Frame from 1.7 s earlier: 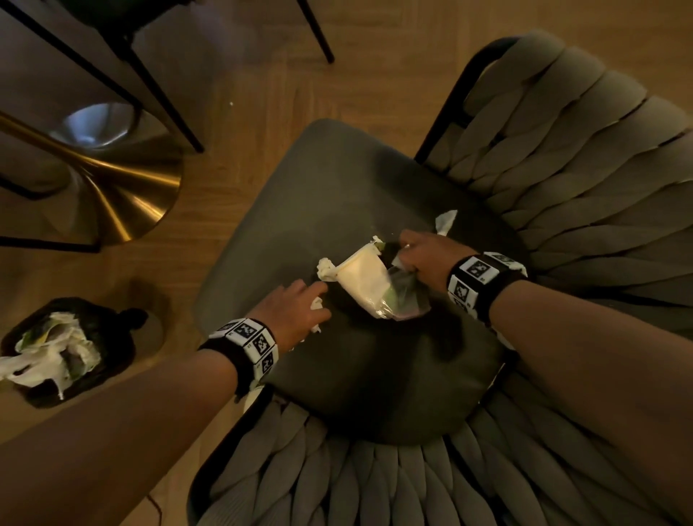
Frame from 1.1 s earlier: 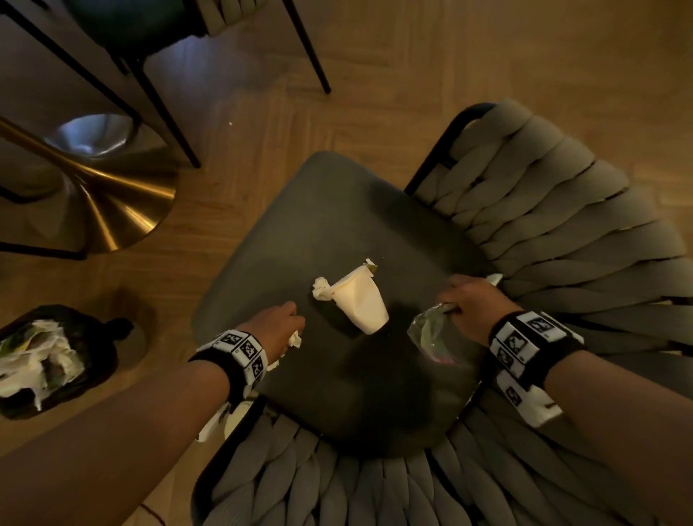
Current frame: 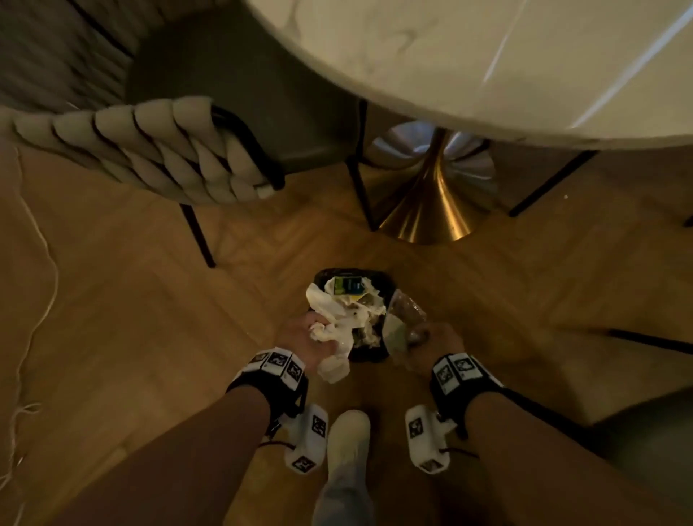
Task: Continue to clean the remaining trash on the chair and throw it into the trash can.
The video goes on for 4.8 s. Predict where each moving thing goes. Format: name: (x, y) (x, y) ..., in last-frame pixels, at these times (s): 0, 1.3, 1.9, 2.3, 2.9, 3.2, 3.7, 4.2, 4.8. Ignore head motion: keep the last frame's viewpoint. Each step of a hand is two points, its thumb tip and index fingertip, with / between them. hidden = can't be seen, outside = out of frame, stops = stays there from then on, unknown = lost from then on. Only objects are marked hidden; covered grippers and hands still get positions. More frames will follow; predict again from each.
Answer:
crumpled white tissue: (324, 333) (323, 320) (370, 308) (359, 327) (359, 327) (359, 327) hidden hidden hidden
clear plastic bag: (402, 323) (361, 314) (367, 313) stops
twisted white paper strip: hidden (400, 359) (412, 346) (412, 346) (412, 353) (412, 338) (358, 325) hidden hidden
left hand: (338, 343)/(330, 326) (337, 328)/(331, 316) (362, 323)/(364, 289) (322, 401)/(325, 402) (250, 472)/(260, 457) (314, 453)/(321, 450) (307, 444)/(311, 448) (558, 442)/(577, 451) outside
right hand: (410, 351)/(407, 344) (371, 321)/(384, 302) (447, 381)/(440, 377) (443, 397)/(437, 397) (416, 360)/(417, 363) (413, 360)/(414, 358) (362, 336)/(374, 315) outside outside

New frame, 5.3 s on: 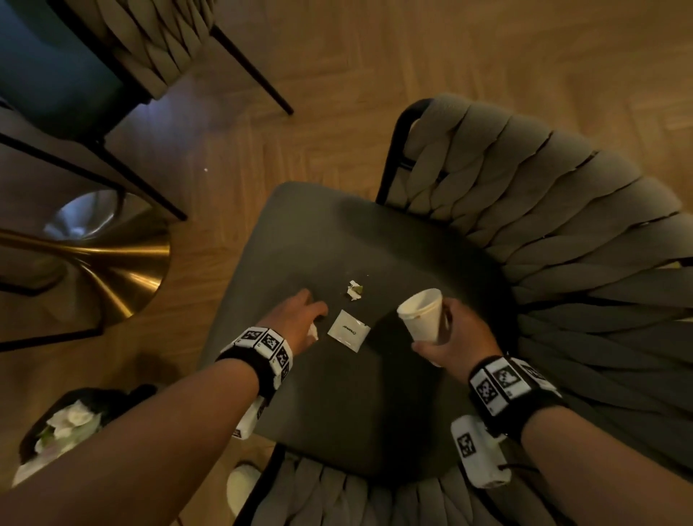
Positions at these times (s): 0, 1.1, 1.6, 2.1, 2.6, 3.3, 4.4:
white paper cup: (423, 317) (347, 329) (305, 327) (266, 325) (19, 478) (77, 461) (77, 461)
small white tissue wad: (313, 331) (252, 342) (108, 415) outside hidden hidden hidden
square white wrapper: (349, 331) (270, 342) (169, 389) outside outside outside hidden
left hand: (314, 338)/(323, 315) (277, 359)/(273, 340) (186, 400)/(173, 382) outside outside outside outside
right hand: (413, 348)/(436, 303) (366, 346)/(338, 304) unknown

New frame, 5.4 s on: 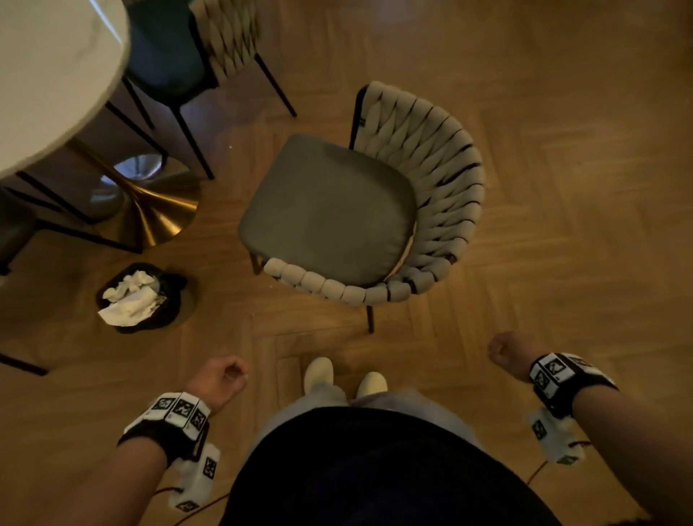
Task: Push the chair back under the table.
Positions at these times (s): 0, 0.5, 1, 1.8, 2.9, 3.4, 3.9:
gray woven-back chair: (330, 212) (330, 212) (330, 212) (316, 224) (239, 213) (199, 211) (188, 212)
left hand: (243, 382)/(246, 378) (315, 375)/(323, 367) (467, 257)/(440, 263) (459, 243)/(425, 260) (301, 253)/(276, 276) (242, 240)/(221, 267) (217, 249)/(200, 275)
right hand: (488, 356)/(491, 358) (506, 215)/(503, 213) (497, 177)/(477, 171) (463, 212)/(462, 204) (325, 229)/(339, 210) (263, 215)/(278, 201) (237, 225)/(266, 209)

